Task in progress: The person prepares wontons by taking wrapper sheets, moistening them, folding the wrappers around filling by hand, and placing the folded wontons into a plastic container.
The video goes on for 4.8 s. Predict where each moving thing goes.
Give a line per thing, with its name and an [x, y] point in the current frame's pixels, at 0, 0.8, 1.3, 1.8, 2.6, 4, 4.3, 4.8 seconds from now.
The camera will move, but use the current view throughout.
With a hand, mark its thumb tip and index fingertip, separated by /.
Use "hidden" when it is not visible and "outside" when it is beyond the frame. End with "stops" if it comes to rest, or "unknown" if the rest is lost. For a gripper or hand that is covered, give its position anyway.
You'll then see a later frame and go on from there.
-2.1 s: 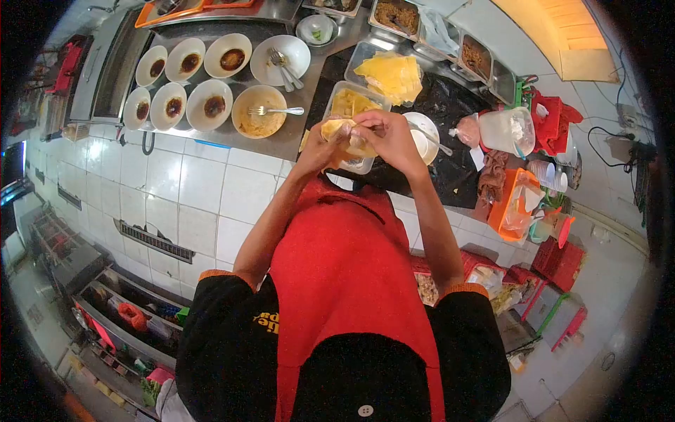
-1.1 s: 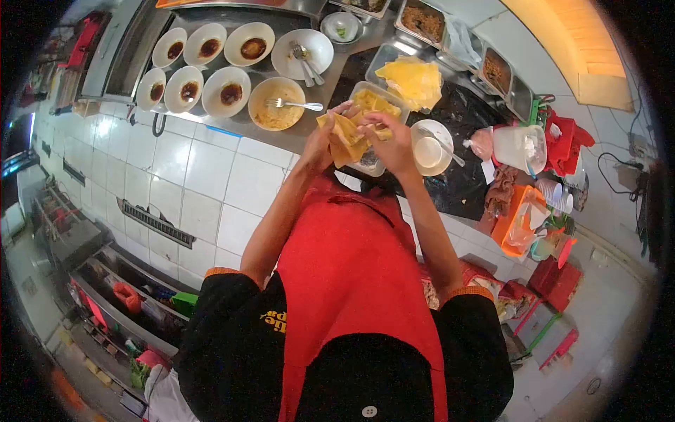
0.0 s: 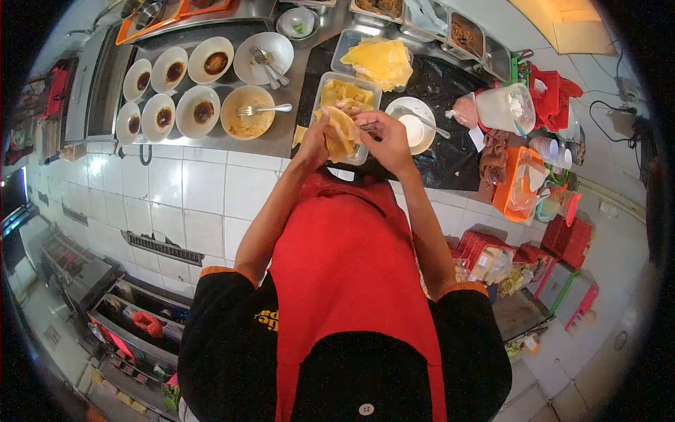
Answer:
small bunch of yellow wonton wrappers: [339, 134] [341, 137] [343, 131] [335, 132] [311, 147] [149, 277] [113, 288] [93, 267]
pale floury wrapper sheet: hidden [343, 118] [347, 120] [348, 118] [345, 125] [194, 188] [109, 200] [65, 167]
left hand: [326, 106]/[347, 106] [349, 123]/[351, 114] [353, 125]/[353, 117] [345, 114]/[349, 113] [314, 128]/[319, 127] [135, 275]/[136, 265] [106, 291]/[104, 280] [90, 274]/[88, 266]
right hand: [359, 131]/[360, 117] [402, 137]/[408, 123] [370, 136]/[369, 121] [367, 127]/[369, 117] [364, 129]/[365, 119] [196, 187]/[192, 174] [109, 193]/[107, 193] [60, 162]/[63, 160]

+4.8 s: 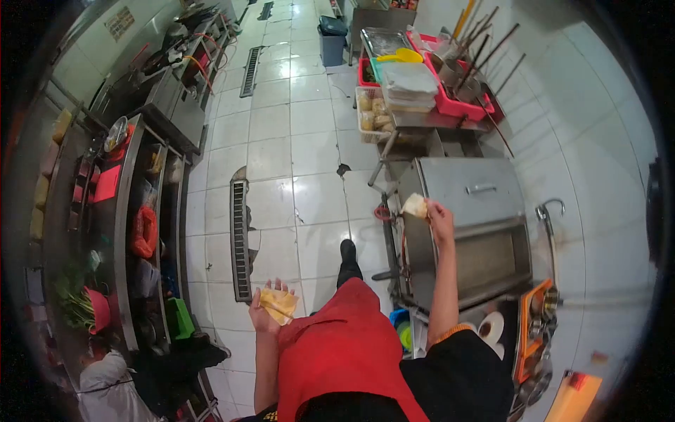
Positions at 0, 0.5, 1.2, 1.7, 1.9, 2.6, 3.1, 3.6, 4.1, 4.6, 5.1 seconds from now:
small bunch of yellow wonton wrappers: [278, 305] [300, 243] [313, 218] [333, 209] [341, 231] [402, 409] outside outside outside outside outside
pale floury wrapper sheet: [416, 206] [420, 101] hidden hidden hidden hidden hidden hidden hidden hidden hidden
left hand: [259, 289]/[270, 281] [278, 230]/[287, 221] [293, 203]/[303, 199] [324, 190]/[329, 185] [335, 210]/[345, 200] [417, 403]/[431, 392] outside outside outside outside outside
right hand: [430, 202]/[424, 200] [421, 93]/[424, 96] [423, 81]/[430, 79] [356, 186]/[354, 180] [357, 223]/[356, 217] [410, 416]/[419, 415] outside outside outside outside outside

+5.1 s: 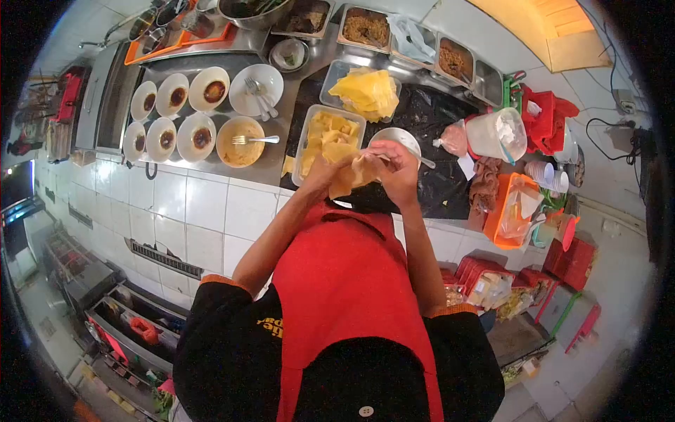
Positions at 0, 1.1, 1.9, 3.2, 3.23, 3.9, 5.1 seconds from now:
small bunch of yellow wonton wrappers: [343, 169] [266, 173] [292, 169] [309, 154] [309, 153] [313, 163] [307, 163]
left hand: [351, 152]/[351, 150] [247, 142]/[262, 144] [269, 140]/[287, 133] [324, 157]/[323, 150] [323, 156]/[322, 149] [318, 149]/[322, 148] [291, 141]/[316, 130]
right hand: [370, 157]/[374, 144] [330, 152]/[329, 146] [334, 150]/[335, 142] [323, 166]/[323, 144] [325, 165]/[325, 145] [324, 148]/[331, 135] [318, 164]/[320, 151]

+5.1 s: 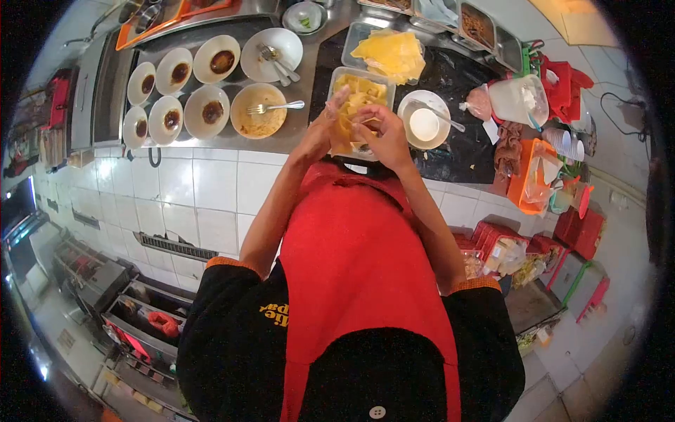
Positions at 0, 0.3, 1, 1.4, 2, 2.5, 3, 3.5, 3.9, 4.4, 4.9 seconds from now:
small bunch of yellow wonton wrappers: [344, 127] [360, 131] [365, 124] [360, 122] [366, 142] [361, 137] [361, 140] hidden hidden hidden hidden
blue plastic spoon: [533, 120] [533, 120] [533, 120] [533, 120] [533, 120] [533, 120] [533, 120] [533, 120] [544, 112] [537, 108] [545, 119]
left hand: [329, 102]/[351, 91] [362, 128]/[360, 124] [372, 126]/[368, 125] [364, 117]/[364, 118] [369, 133]/[371, 130] [312, 113]/[312, 112] [355, 146]/[358, 132] [358, 142]/[362, 131] [346, 141]/[353, 134] [306, 128]/[304, 120] [301, 124]/[297, 115]
right hand: [356, 128]/[356, 113] [383, 130]/[388, 115] [373, 137]/[376, 116] [380, 132]/[382, 117] [376, 137]/[375, 119] [374, 132]/[373, 123] [370, 127]/[369, 117] [364, 161]/[369, 151] [542, 108]/[545, 106] [536, 111]/[537, 109] [549, 127]/[550, 126]

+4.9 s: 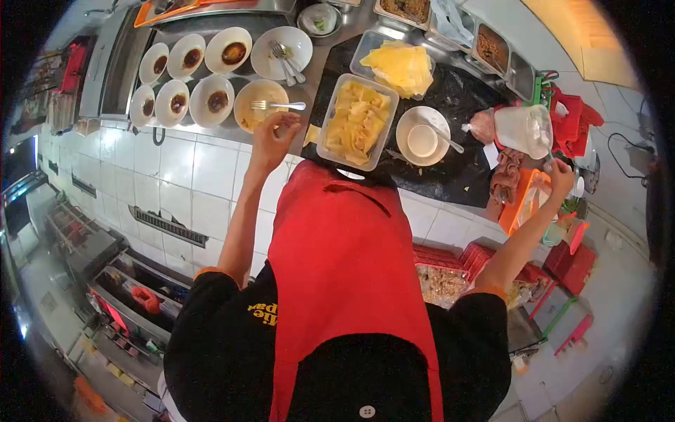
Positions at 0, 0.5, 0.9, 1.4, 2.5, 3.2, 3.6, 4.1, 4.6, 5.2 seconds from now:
blue plastic spoon: [547, 151] [379, 155] [382, 130] [505, 114] [368, 144] [361, 103] [411, 99] [539, 144] [533, 147] [533, 147]
left hand: [298, 127]/[296, 118] [284, 115]/[285, 109] [281, 115]/[282, 107] [278, 130]/[277, 125] [283, 137]/[282, 130] [282, 137]/[283, 132] [300, 126]/[300, 121] [381, 93]/[379, 88] [392, 136]/[390, 133] [365, 125]/[362, 118]
right hand: [550, 160]/[552, 159] [388, 162]/[391, 157] [392, 136]/[395, 132] [517, 136]/[518, 132] [376, 146]/[380, 140] [368, 106]/[371, 104] [422, 109]/[424, 106] [541, 151]/[544, 150] [411, 58]/[431, 51] [405, 54]/[414, 42]

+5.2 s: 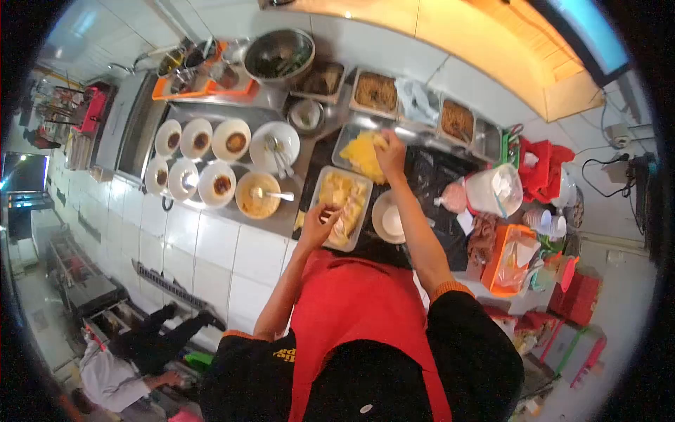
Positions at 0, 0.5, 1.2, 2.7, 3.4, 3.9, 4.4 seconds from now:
large stack of yellow wonton wrappers: [365, 154] [369, 154] [374, 154] [329, 206] [329, 209] [326, 211] [312, 219]
left hand: [340, 213]/[338, 207] [331, 182]/[329, 177] [319, 193]/[320, 191] [302, 170]/[345, 179] [307, 172]/[346, 182] [295, 169]/[337, 175] [306, 179]/[343, 188]
right hand: [375, 145]/[381, 132] [374, 144]/[388, 133] [375, 146]/[383, 135] [377, 201]/[384, 180] [334, 214]/[339, 196] [330, 225]/[331, 196] [315, 221]/[320, 196]

